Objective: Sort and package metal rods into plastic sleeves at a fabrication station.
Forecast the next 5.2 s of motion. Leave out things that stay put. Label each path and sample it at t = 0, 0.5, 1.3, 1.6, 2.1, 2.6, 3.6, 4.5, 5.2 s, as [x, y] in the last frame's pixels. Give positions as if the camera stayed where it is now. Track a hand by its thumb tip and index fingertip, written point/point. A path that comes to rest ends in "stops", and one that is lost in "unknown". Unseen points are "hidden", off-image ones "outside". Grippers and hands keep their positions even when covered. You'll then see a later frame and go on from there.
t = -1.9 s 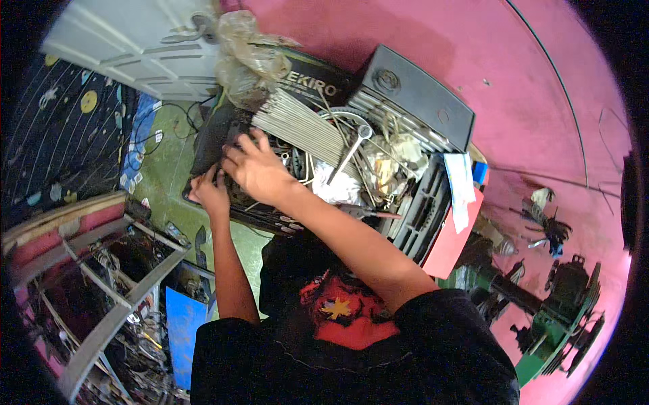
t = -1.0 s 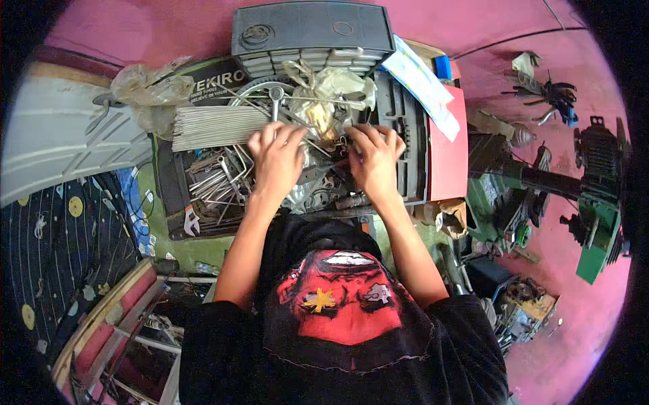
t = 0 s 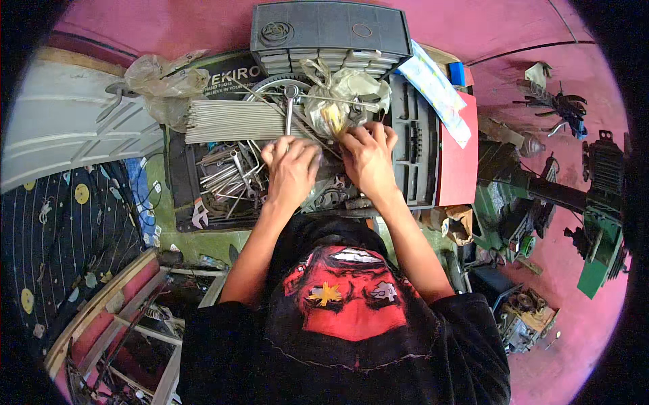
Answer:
chrome ratchet wrench: [289, 117] [289, 119] [288, 126] [293, 137] [321, 174] [345, 201] [356, 202] [327, 215] [327, 215]
long dark tool with red handle: [302, 178] [302, 178] [302, 178] [302, 178] [302, 178] [302, 178] [302, 178] [317, 178] [301, 185]
left hand: [320, 161]/[319, 151] [291, 150]/[280, 133] [287, 156]/[279, 140] [287, 163]/[281, 147] [295, 187]/[298, 174] [316, 208]/[322, 197] [330, 207]/[334, 198] [286, 191]/[284, 176] [269, 200]/[269, 190]
right hand: [345, 150]/[341, 138] [309, 130]/[294, 115] [308, 102]/[297, 88] [314, 122]/[304, 101] [346, 179]/[349, 159] [367, 203]/[369, 184] [372, 203]/[375, 187] [370, 179]/[368, 157] [367, 170]/[358, 157]

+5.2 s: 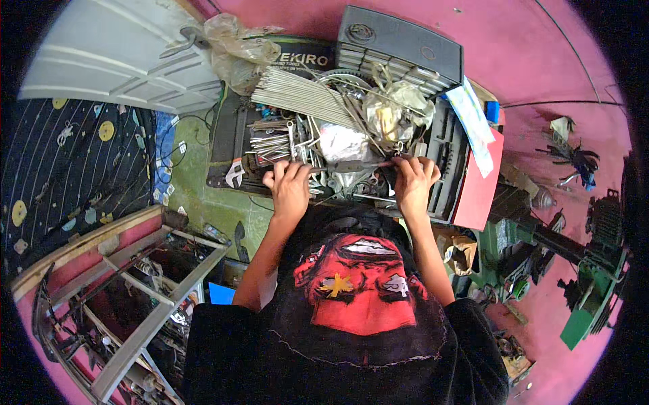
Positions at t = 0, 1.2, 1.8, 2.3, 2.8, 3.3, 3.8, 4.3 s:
long dark tool with red handle: [347, 166] [234, 141] [232, 146] [227, 135] stops
single thin metal rod: [380, 96] [380, 96] [380, 96] [380, 96] [380, 96] [357, 91] [346, 96] [343, 110]
left hand: [306, 177]/[309, 168] [236, 179]/[231, 174] [235, 177]/[230, 172] [236, 154]/[230, 146] [291, 129]/[292, 118] [314, 94]/[324, 81] [309, 86]/[319, 76] [313, 93]/[320, 86]
right hand: [401, 173]/[397, 159] [241, 109]/[242, 107] [238, 123]/[235, 120] [281, 170]/[274, 161] [378, 156]/[378, 146] [381, 123]/[385, 110] [391, 118]/[389, 108] [380, 146]/[379, 139]

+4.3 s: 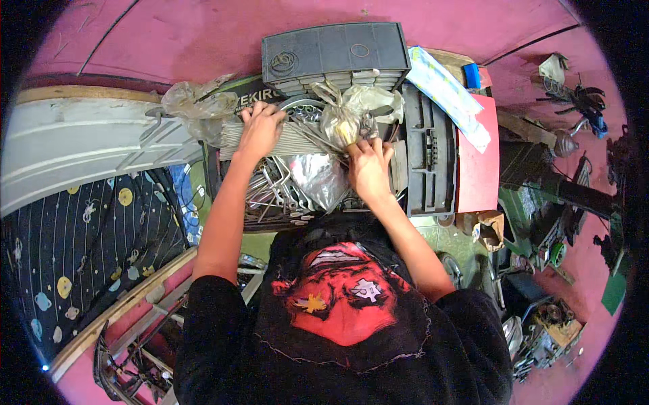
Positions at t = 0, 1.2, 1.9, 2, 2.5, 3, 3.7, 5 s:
knotted plastic bag with yellow parts: [342, 124] [342, 124] [336, 132] [336, 131] [344, 128] [345, 116] [336, 153] [566, 158]
left hand: [279, 127]/[283, 117] [286, 134]/[284, 122] [334, 104]/[324, 97] [333, 103]/[325, 97] [332, 103]/[328, 98] [328, 99]/[326, 93] [319, 139]/[303, 124] [564, 144]/[568, 139]
right hand: [355, 159]/[352, 152] [346, 151]/[349, 143] [339, 107]/[343, 97] [338, 107]/[342, 99] [356, 109]/[356, 100] [365, 107]/[367, 100] [370, 145]/[379, 136] [582, 154]/[591, 150]

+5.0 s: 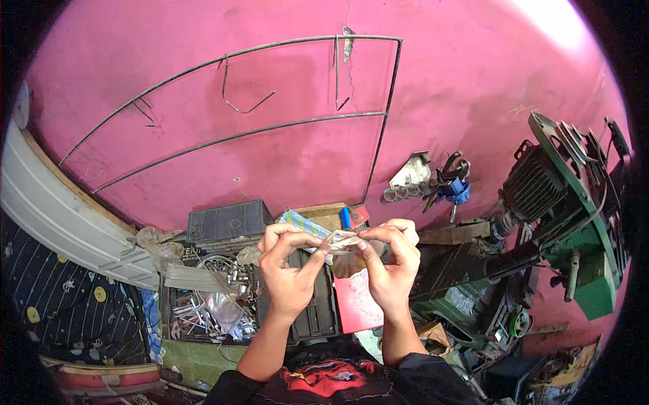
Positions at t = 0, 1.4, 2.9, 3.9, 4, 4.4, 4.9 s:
knotted plastic bag with yellow parts: [345, 257] [357, 166] [336, 165] stops
left hand: [325, 249]/[316, 244] [338, 130]/[341, 111] [307, 197]/[299, 185] [278, 321]/[273, 316] [279, 321]/[274, 316] [258, 312]/[255, 307] [247, 310]/[244, 303]
right hand: [359, 245]/[362, 237] [383, 135]/[387, 123] [358, 181]/[357, 172] [361, 294]/[358, 289] [353, 301]/[350, 296] [317, 316]/[314, 310] [288, 305]/[283, 299]

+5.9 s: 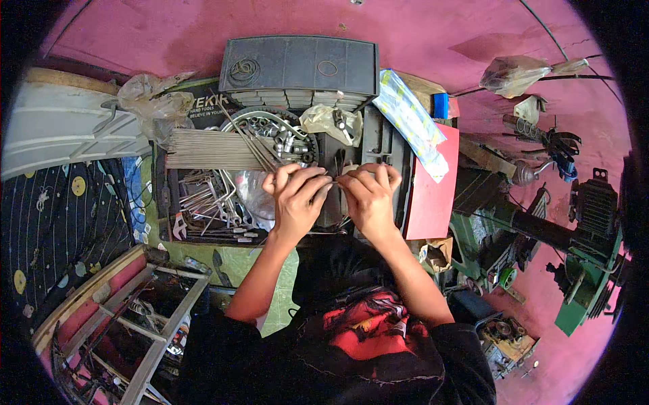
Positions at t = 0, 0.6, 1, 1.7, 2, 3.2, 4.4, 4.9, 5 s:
key ring with black straps: [337, 174] [401, 172] [481, 178] [564, 181] [579, 171] [571, 84] [562, 76] stops
left hand: [328, 187]/[328, 179] [393, 158]/[393, 151] [478, 156]/[484, 144] [562, 151]/[569, 143] [574, 144]/[581, 136] [559, 57]/[560, 50] [352, 213]/[342, 201] [337, 133]/[337, 127] [337, 127]/[337, 121]
right hand: [346, 188]/[343, 178] [408, 168]/[414, 158] [488, 173]/[498, 166] [566, 171]/[572, 167] [576, 158]/[581, 154] [566, 68]/[566, 64] [404, 190]/[403, 185] [350, 137]/[352, 134] [346, 129]/[349, 127]

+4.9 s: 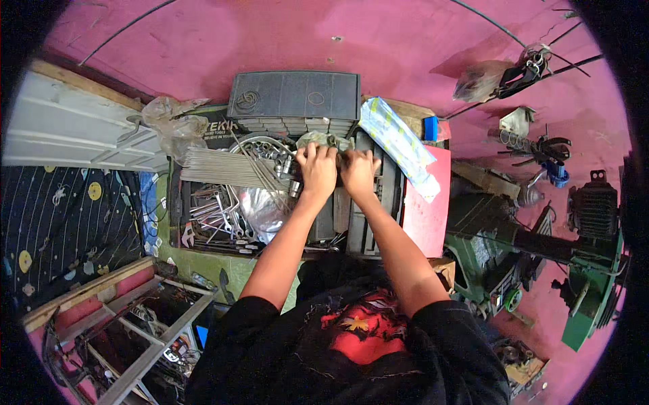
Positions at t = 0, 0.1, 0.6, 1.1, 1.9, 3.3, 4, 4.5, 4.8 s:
small key ring with dark fob: hidden hidden [338, 148] [348, 159] [465, 187] [553, 73] [540, 60] stops
left hand: [331, 158]/[331, 153] [331, 153]/[332, 147] [329, 152]/[331, 146] [344, 155]/[344, 148] [460, 185]/[458, 177] [549, 63]/[548, 54] [470, 87]/[466, 76] [353, 256]/[347, 251] [336, 253]/[330, 248]
right hand: [344, 162]/[346, 159] [341, 155]/[344, 153] [341, 149]/[342, 144] [353, 162]/[356, 155] [470, 189]/[476, 183] [558, 76]/[559, 68] [515, 102]/[515, 96] [430, 217]/[428, 213] [424, 214]/[422, 207]

